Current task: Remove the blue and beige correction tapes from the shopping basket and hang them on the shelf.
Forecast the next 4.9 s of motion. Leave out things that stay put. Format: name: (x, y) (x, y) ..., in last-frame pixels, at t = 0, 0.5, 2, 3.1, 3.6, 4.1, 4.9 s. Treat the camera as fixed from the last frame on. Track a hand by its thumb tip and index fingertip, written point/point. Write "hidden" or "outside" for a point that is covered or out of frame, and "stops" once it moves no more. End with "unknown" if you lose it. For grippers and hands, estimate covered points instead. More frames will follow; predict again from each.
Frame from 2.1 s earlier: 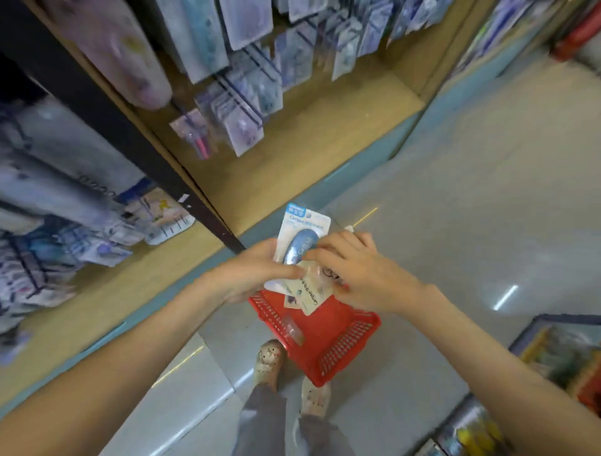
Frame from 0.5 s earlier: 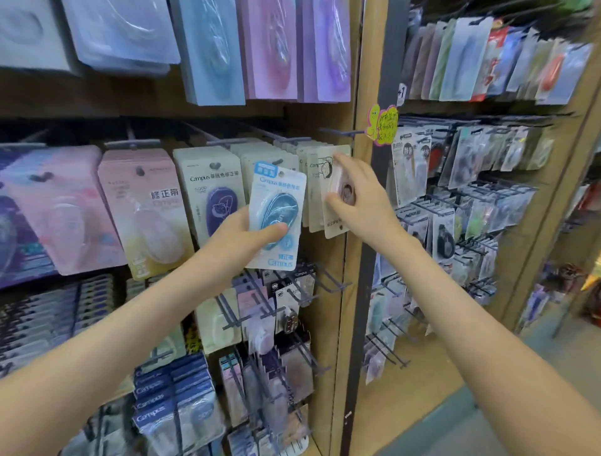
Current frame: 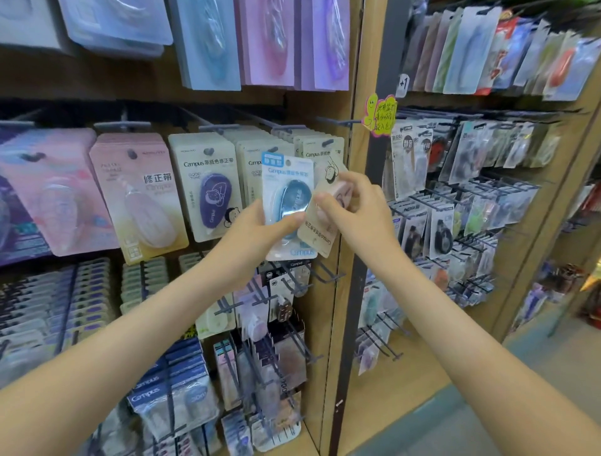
blue correction tape pack: (288, 205) (283, 212) (250, 193) (257, 195) (259, 194) (264, 205) (226, 249)
beige pack with pale pink correction tape: (326, 212) (319, 245) (333, 183) (337, 177) (332, 178) (327, 179) (322, 179)
left hand: (306, 216)/(307, 199) (294, 238)/(297, 217) (254, 197)/(241, 184) (265, 198)/(252, 188) (266, 198)/(253, 188) (268, 213)/(255, 198) (231, 250)/(211, 234)
right hand: (319, 190)/(337, 166) (336, 249)/(315, 205) (326, 173)/(345, 142) (330, 162)/(337, 130) (321, 167)/(332, 129) (317, 179)/(327, 134) (315, 194)/(329, 146)

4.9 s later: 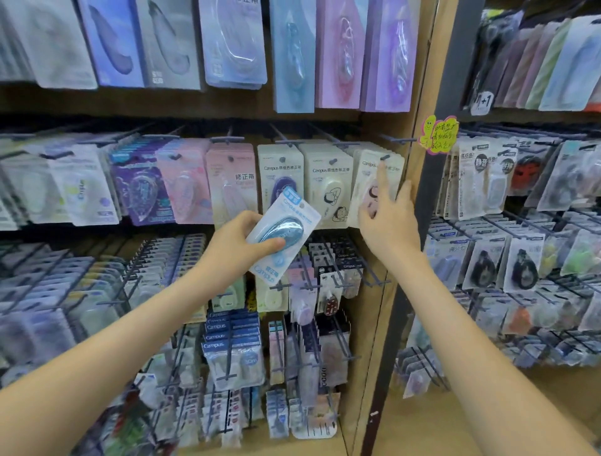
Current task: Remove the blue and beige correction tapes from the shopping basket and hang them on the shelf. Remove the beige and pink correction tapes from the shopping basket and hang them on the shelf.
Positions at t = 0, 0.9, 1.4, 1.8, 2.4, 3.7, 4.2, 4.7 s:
blue correction tape pack: (283, 235) outside outside outside outside hidden hidden hidden
beige pack with pale pink correction tape: (375, 190) hidden hidden hidden hidden (361, 193) stops
left hand: (285, 236)/(274, 222) outside outside outside outside (233, 367)/(252, 342) outside outside
right hand: (366, 202)/(384, 161) outside outside outside outside (238, 368)/(245, 325) outside outside

